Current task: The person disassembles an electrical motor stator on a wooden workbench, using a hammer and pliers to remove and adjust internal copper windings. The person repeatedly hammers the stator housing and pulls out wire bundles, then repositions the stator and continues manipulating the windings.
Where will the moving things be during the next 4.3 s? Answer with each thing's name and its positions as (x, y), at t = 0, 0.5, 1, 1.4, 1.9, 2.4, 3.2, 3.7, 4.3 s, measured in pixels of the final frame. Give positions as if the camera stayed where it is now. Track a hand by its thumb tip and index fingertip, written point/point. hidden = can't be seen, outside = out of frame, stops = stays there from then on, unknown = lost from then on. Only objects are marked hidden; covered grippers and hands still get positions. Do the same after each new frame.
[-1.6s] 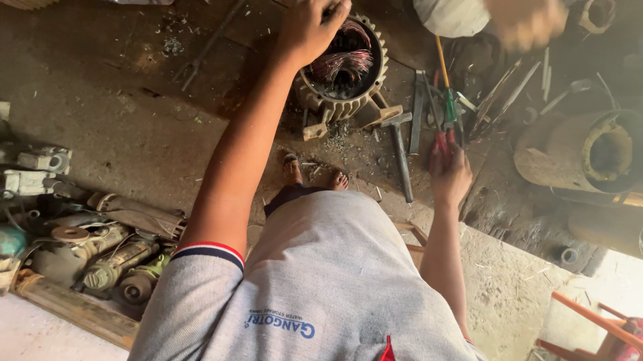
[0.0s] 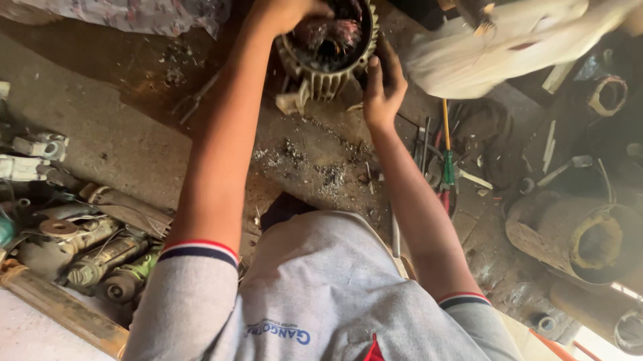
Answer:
finned electric motor stator: (325, 44) (322, 25) (335, 55) (323, 81) (327, 107) (330, 105) (323, 107) (323, 104) (329, 109)
right hand: (374, 58)/(382, 36) (374, 34)/(379, 5) (372, 84)/(376, 66) (364, 99)/(359, 73) (361, 138)/(350, 115) (360, 103)/(353, 89) (357, 104)/(352, 92) stops

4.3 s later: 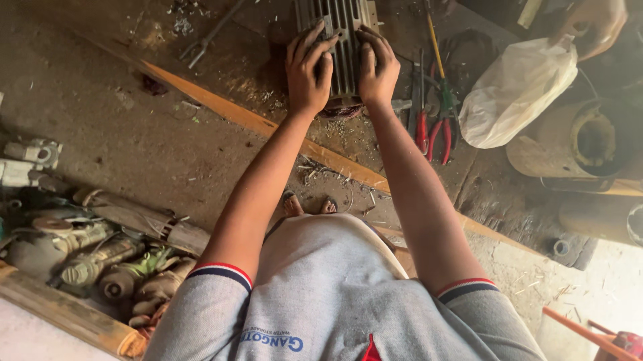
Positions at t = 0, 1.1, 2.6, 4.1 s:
left hand: (326, 54)/(335, 39) (321, 44)/(329, 33) (316, 42)/(324, 32) (315, 44)/(322, 34)

